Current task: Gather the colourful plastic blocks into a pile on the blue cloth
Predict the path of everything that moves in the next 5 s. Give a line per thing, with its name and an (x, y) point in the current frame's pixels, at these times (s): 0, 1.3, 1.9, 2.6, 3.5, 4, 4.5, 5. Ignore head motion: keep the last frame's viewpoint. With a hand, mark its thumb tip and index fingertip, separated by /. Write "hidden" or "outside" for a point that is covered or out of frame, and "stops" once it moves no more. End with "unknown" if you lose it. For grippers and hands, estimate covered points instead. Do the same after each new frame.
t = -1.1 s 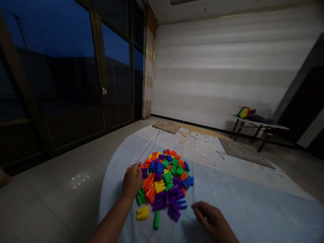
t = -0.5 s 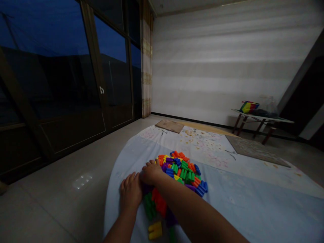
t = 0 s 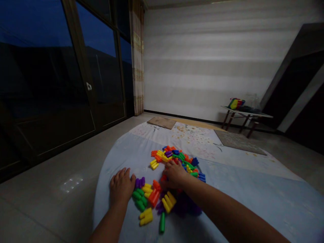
pile of colourful plastic blocks: (170, 179) (195, 179) (197, 175) (194, 175) (193, 183) (196, 186) (199, 188) (198, 187)
left hand: (132, 176)/(129, 170) (132, 175)/(129, 169) (145, 168)/(141, 162) (148, 169)/(143, 162) (147, 169)/(142, 162) (147, 168)/(142, 161) (147, 167)/(142, 160) (159, 166)/(156, 160)
right hand: (161, 184)/(164, 177) (193, 213)/(189, 202) (175, 221)/(179, 216) (163, 166)/(164, 158) (174, 153)/(174, 149) (190, 145)/(190, 147) (198, 154)/(196, 158) (219, 163)/(214, 168)

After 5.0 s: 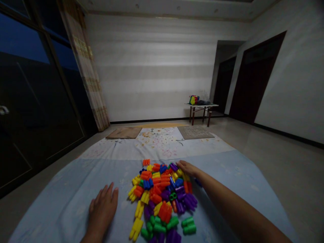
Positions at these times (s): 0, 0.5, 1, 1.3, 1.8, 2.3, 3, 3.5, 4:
pile of colourful plastic blocks: (162, 196) (163, 197) (158, 201) (158, 204) (156, 200) (153, 203) (149, 205) (149, 200) (149, 200)
small purple block: hidden hidden hidden hidden hidden hidden (174, 185) (180, 181) (192, 183)
left hand: (113, 194)/(111, 185) (150, 222)/(146, 196) outside/(148, 211) (143, 227)/(139, 202) outside/(168, 216) (128, 205)/(128, 194) (116, 207)/(120, 200) stops
right hand: (175, 162)/(174, 168) (191, 172)/(188, 172) (163, 175)/(160, 168) (177, 185)/(178, 175) (190, 235)/(179, 203) (171, 177)/(170, 175) (164, 164)/(160, 167) (183, 187)/(176, 179) (195, 178)/(193, 175)

